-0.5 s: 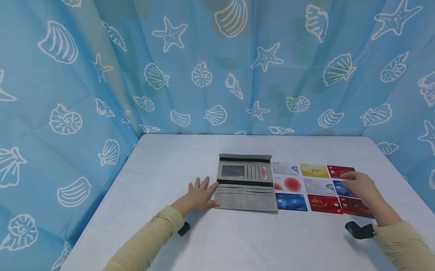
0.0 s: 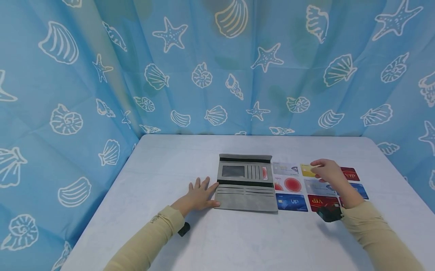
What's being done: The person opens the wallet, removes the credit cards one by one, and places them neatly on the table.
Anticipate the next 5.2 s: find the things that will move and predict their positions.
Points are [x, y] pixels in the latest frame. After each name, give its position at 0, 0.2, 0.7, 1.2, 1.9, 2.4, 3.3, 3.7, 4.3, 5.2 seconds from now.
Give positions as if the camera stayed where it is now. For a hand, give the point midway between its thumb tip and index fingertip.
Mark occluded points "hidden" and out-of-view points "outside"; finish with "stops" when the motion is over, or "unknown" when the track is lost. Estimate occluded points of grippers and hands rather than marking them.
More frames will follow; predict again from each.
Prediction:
white card with red circles: [264, 172] [264, 172] [264, 172] [264, 172] [264, 172] [264, 173] [265, 172] [269, 172] [275, 171] [294, 180]
right hand: [311, 165] [305, 165] [289, 163] [275, 165] [267, 170] [266, 171] [268, 168] [276, 167] [285, 166] [306, 175]

